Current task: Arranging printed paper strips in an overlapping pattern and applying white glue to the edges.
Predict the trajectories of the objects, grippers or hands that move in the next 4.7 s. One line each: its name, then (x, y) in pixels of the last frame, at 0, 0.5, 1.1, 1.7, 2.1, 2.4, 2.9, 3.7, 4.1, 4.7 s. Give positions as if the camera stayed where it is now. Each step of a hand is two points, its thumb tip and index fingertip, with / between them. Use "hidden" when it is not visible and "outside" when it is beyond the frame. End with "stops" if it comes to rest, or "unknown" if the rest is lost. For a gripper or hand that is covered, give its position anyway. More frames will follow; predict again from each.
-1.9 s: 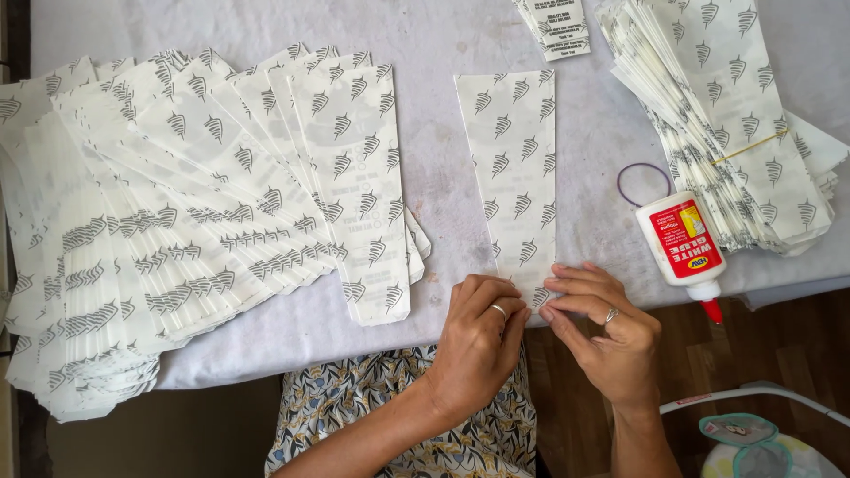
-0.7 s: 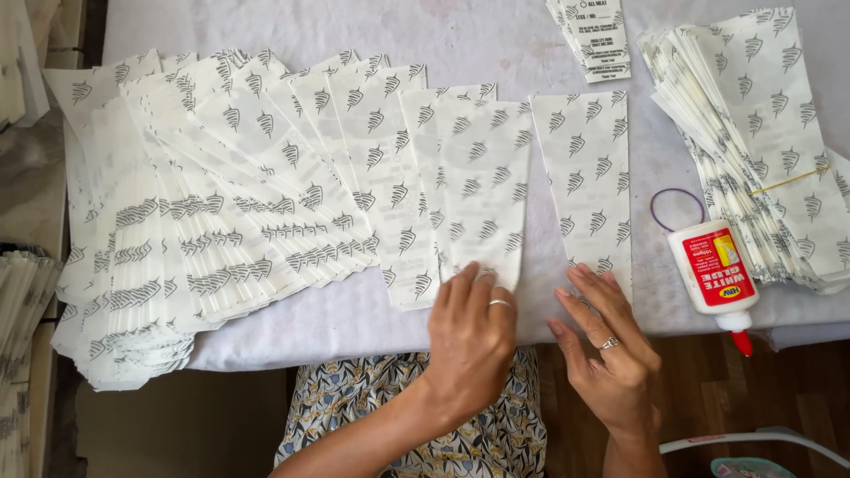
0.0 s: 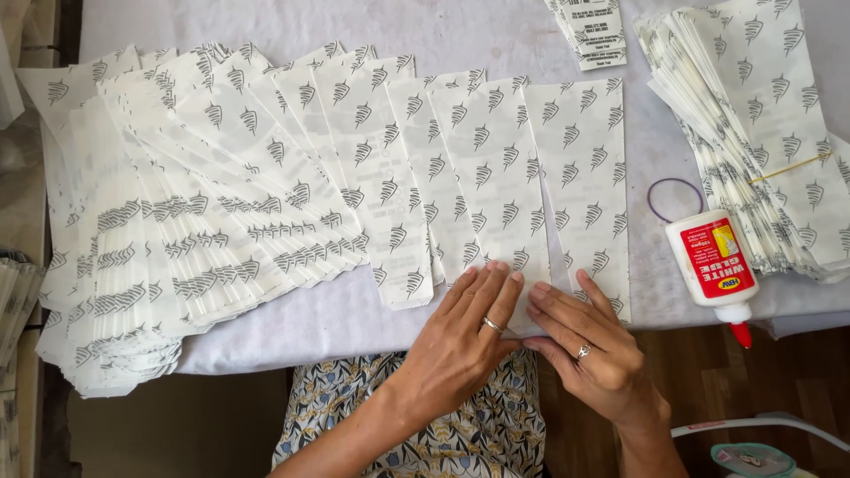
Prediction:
printed white paper strip: (584, 193) (584, 193) (584, 193) (584, 193) (584, 193) (584, 193) (600, 184) (593, 193) stops
printed white paper strip: (499, 193) (498, 193) (511, 199) (513, 197) (512, 198) (523, 196) (528, 192) stops
printed white paper strip: (434, 183) (434, 183) (434, 183) (434, 183) (434, 183) (434, 183) (451, 176) (464, 191) (464, 193) (473, 196)
left hand: (526, 344)/(522, 280) (532, 336)/(530, 321) (529, 334)/(531, 325) (534, 320)/(527, 309) (499, 332)/(532, 297) (513, 330)/(546, 296) (504, 332)/(516, 294) (483, 334)/(494, 305) (485, 331)/(488, 320) (487, 323)/(485, 321)
right hand: (524, 337)/(528, 310) (544, 331)/(546, 305) (555, 333)/(553, 326) (541, 320)/(553, 314) (603, 314)/(603, 295) (600, 317)/(600, 290) (581, 318)/(587, 289) (506, 331)/(504, 314) (513, 327)/(508, 319) (508, 323)/(510, 317)

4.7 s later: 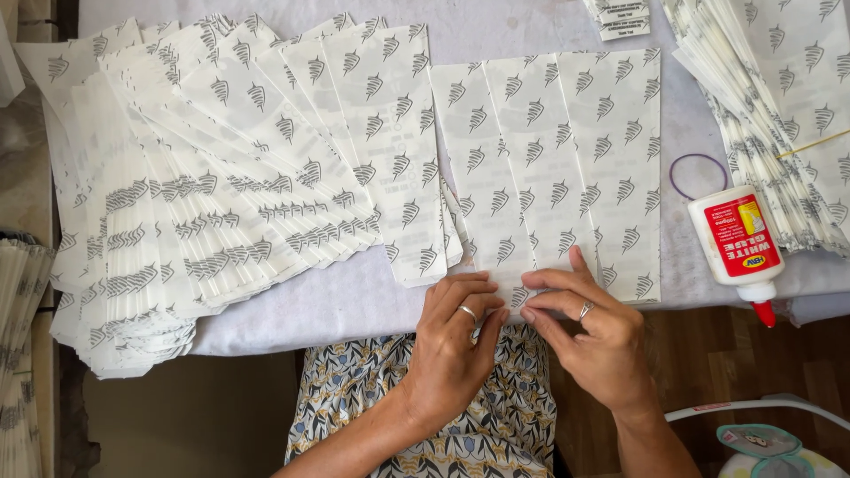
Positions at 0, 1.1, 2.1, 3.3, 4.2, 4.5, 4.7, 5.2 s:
printed white paper strip: (398, 155) (240, 153) (403, 192) (408, 190) (389, 207) (382, 208) stops
printed white paper strip: hidden hidden (254, 178) (254, 178) (210, 193) (155, 212) (188, 214) (382, 183)
fanned pile of printed paper strips: (216, 186) (160, 198) (168, 206) (168, 206) (130, 208) (124, 206) stops
left hand: (502, 309)/(500, 306) (343, 243)/(329, 197) (529, 310)/(487, 228) (449, 313)/(444, 316) (341, 288)/(321, 219) (266, 257)/(226, 217) (265, 249)/(200, 205) (438, 230)/(389, 183)
right hand: (524, 308)/(526, 303) (528, 304)/(519, 295) (533, 305)/(521, 289) (470, 312)/(472, 310) (470, 314)/(458, 302) (453, 324)/(445, 301) (449, 322)/(441, 297) (456, 319)/(444, 296)

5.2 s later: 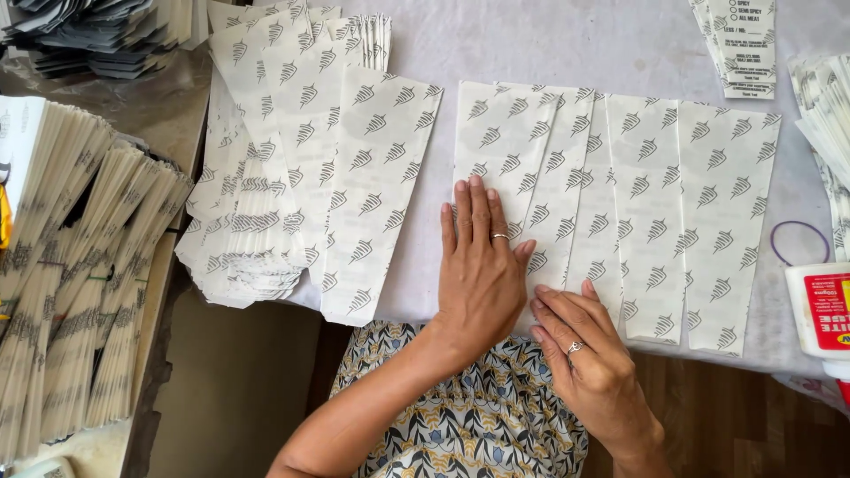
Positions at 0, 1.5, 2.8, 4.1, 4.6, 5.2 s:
printed white paper strip: (375, 193) (375, 193) (307, 162) (437, 171) (425, 184) (407, 190)
left hand: (530, 241)/(495, 188) (476, 310)/(467, 309) (320, 175)/(314, 179) (445, 188)/(411, 159) (453, 330)/(461, 275) (418, 322)/(422, 288)
right hand: (537, 327)/(532, 302) (495, 311)/(497, 312) (488, 315)/(488, 307) (494, 316)/(484, 302) (489, 322)/(479, 304) (446, 323)/(443, 297)

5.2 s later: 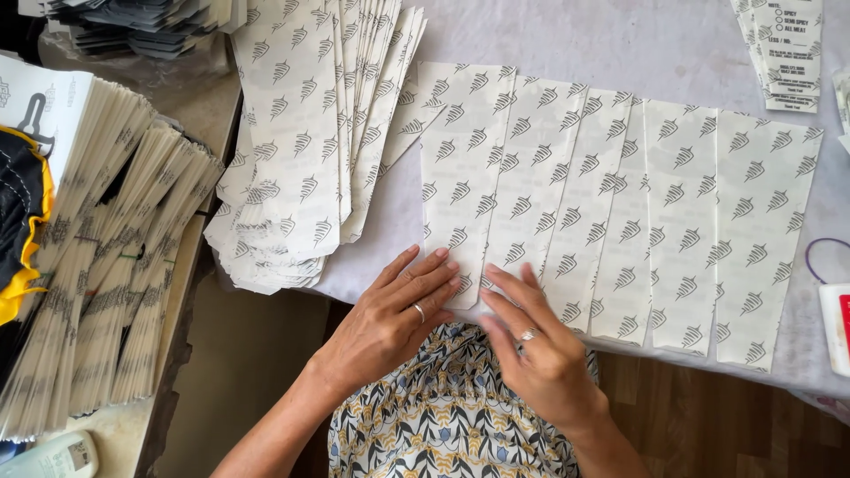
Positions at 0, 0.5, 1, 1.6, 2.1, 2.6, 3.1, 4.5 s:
printed white paper strip: (294, 130) (294, 130) (294, 130) (293, 123) (305, 132) (424, 163) (421, 165) (421, 172)
left hand: (453, 315)/(462, 281) (435, 316)/(442, 300) (444, 293)/(443, 285) (354, 196)/(314, 166) (312, 178)/(303, 188) (420, 257)/(426, 219) (467, 249)/(411, 210) (381, 292)/(384, 288)
right hand: (484, 318)/(483, 292) (455, 315)/(460, 309) (463, 299)/(464, 301) (473, 301)/(471, 307) (472, 303)/(471, 310) (474, 304)/(469, 310) (473, 305)/(464, 304) (393, 299)/(402, 297)

